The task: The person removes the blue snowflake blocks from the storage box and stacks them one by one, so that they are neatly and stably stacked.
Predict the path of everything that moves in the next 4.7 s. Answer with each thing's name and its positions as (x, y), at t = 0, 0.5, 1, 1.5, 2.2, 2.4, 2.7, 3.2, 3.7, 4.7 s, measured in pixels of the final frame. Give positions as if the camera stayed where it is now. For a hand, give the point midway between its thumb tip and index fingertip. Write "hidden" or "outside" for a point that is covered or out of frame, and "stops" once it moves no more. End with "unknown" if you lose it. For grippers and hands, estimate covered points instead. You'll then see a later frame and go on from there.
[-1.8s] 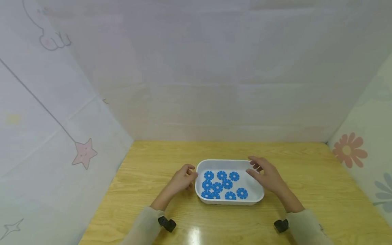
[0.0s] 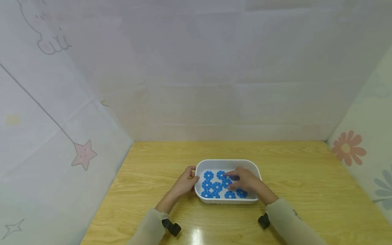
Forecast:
blue snowflake block: (227, 184) (227, 184) (227, 183) (227, 184) (226, 183) (225, 183) (225, 183) (225, 181) (225, 176) (252, 170)
right hand: (221, 182) (222, 183) (221, 185) (221, 185) (220, 184) (220, 184) (220, 185) (220, 182) (221, 177) (246, 171)

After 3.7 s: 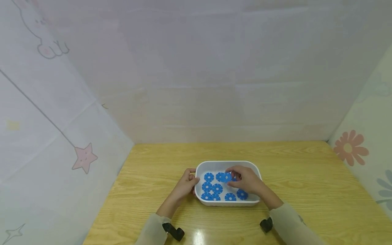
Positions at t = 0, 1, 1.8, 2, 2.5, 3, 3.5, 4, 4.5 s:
blue snowflake block: (226, 178) (253, 171) (270, 172) (273, 173) (276, 174) (277, 177) stops
right hand: (222, 178) (248, 173) (265, 172) (268, 173) (272, 174) (272, 177) (272, 178) (272, 179) (269, 170)

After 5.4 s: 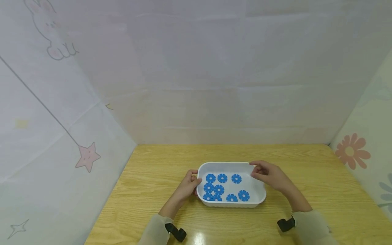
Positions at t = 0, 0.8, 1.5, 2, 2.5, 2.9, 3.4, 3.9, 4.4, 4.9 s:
blue snowflake block: (219, 190) (219, 190) (219, 190) (219, 190) (219, 190) (219, 190) (220, 190) (220, 189) (221, 189) (229, 180)
right hand: (245, 171) (229, 175) (217, 182) (215, 188) (212, 190) (212, 191) (213, 190) (213, 190) (214, 190) (223, 181)

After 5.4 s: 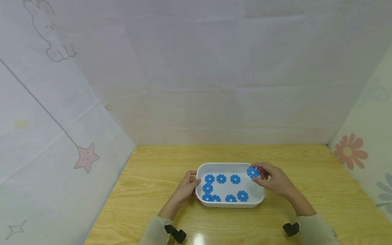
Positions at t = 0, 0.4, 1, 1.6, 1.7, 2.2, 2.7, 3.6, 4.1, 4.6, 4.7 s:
blue snowflake block: (253, 172) (265, 171) (275, 175) (279, 176) (279, 176) (281, 178) (279, 179) stops
right hand: (247, 174) (259, 173) (269, 174) (274, 175) (274, 175) (275, 177) (273, 179) (272, 180) stops

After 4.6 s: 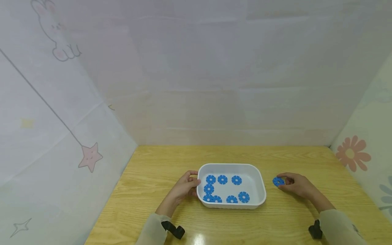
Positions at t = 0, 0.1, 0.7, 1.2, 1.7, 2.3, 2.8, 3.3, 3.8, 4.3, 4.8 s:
right hand: (272, 182) (272, 183) (272, 182) (272, 182) (275, 176) (267, 165) (245, 169) (230, 173) (219, 176) (210, 185) (211, 196)

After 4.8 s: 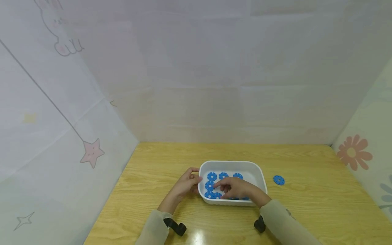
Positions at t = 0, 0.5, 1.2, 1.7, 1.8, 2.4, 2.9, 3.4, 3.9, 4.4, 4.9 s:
blue snowflake block: (218, 197) (216, 194) (219, 192) (219, 191) (219, 191) (219, 189) (223, 181) (237, 177) (252, 175) (265, 174) (274, 173)
right hand: (212, 193) (211, 194) (213, 192) (212, 192) (212, 192) (213, 190) (218, 182) (231, 178) (246, 177) (260, 175) (269, 175)

